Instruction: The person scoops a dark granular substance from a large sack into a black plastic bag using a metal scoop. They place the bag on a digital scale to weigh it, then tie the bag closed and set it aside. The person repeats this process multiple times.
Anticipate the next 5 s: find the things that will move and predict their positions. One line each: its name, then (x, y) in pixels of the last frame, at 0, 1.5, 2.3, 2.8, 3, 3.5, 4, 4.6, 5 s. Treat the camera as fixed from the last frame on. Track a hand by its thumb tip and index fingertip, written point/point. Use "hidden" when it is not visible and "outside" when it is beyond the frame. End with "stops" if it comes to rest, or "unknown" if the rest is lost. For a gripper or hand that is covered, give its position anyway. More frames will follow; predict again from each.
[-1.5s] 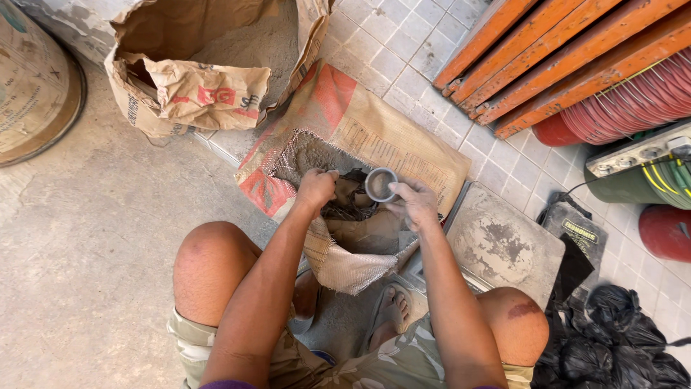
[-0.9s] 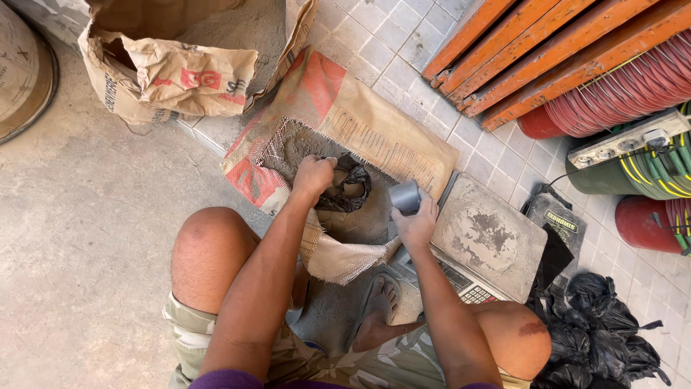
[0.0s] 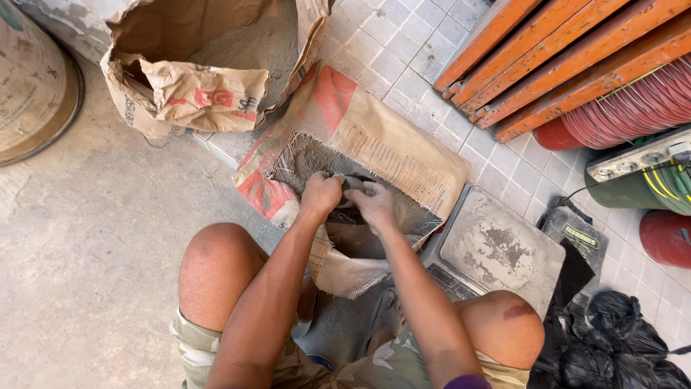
gray cup-shaped scoop: (352, 189) (379, 235) (378, 232) (378, 232) (385, 232) (402, 220) (417, 207) (356, 189) (353, 194)
small black plastic bag: (345, 207) (353, 199) (358, 200) (362, 199) (362, 198) (362, 201) (363, 201) (342, 200) (346, 198)
left hand: (339, 172)/(328, 173) (338, 168)/(330, 171) (335, 176)/(331, 179) (340, 178)/(335, 180) (339, 177)/(332, 178) (339, 186)/(336, 184) (339, 182)/(332, 176) (337, 174)/(330, 177) (334, 172)/(326, 176)
right hand: (345, 195)/(362, 186) (376, 241)/(389, 220) (385, 196)/(384, 195) (382, 231)/(389, 229) (388, 239)/(391, 236) (396, 229)/(421, 215) (405, 219)/(431, 197) (346, 205)/(367, 180) (335, 205)/(352, 193)

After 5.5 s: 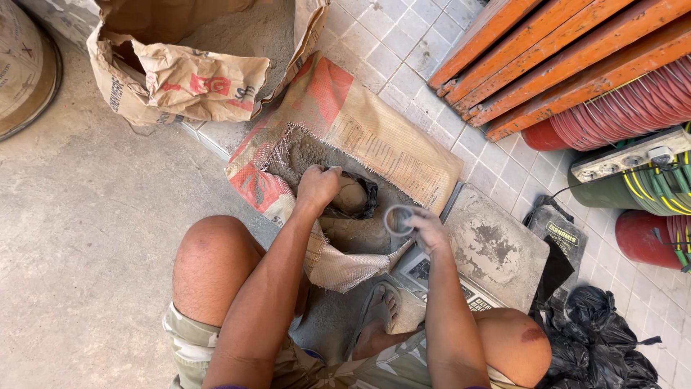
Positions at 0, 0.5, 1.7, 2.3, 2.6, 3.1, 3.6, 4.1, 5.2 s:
gray cup-shaped scoop: (398, 220) (370, 237) (370, 237) hidden hidden hidden hidden hidden (364, 239)
small black plastic bag: (353, 196) (359, 195) (405, 206) (558, 258) (537, 261) (544, 263) (540, 261) (549, 258) (359, 201)
left hand: (336, 165)/(324, 167) (348, 171)/(339, 174) (413, 168)/(400, 156) (583, 234)/(569, 226) (552, 238)/(545, 232) (560, 248)/(549, 243) (560, 234)/(552, 237) (554, 234)/(548, 239) (364, 182)/(352, 181)
right hand: (400, 221)/(402, 206) (368, 196)/(379, 197) (437, 197)/(438, 198) (591, 263)/(593, 262) (553, 266)/(561, 264) (556, 265)/(595, 273) (569, 271)/(565, 274) (581, 258)/(581, 261) (373, 256)/(370, 231)

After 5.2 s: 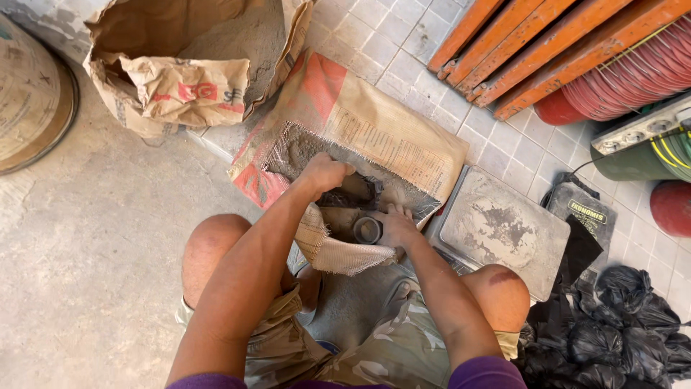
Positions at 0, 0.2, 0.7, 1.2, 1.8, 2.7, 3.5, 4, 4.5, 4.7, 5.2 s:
gray cup-shaped scoop: (367, 229) (363, 225) (393, 202) (402, 170) (343, 190) (376, 175) (379, 225) (378, 228) (369, 229) (382, 223) (353, 184)
small black plastic bag: (352, 190) (352, 192) (354, 193) (354, 195) (332, 197) (345, 191) (348, 194) (353, 191) (361, 191) (358, 191) (340, 198)
left hand: (354, 170)/(345, 171) (355, 172)/(346, 174) (350, 169)/(341, 171) (350, 171)/(346, 178) (338, 187)/(331, 192) (336, 176)/(333, 191) stops
right hand: (376, 245)/(373, 220) (365, 234)/(369, 220) (401, 214)/(400, 197) (395, 192)/(414, 159) (345, 206)/(341, 181) (375, 199)/(382, 164) (385, 242)/(378, 211) (371, 191)/(368, 186) (372, 237)/(381, 232) (378, 237)/(395, 214) (342, 207)/(356, 175)

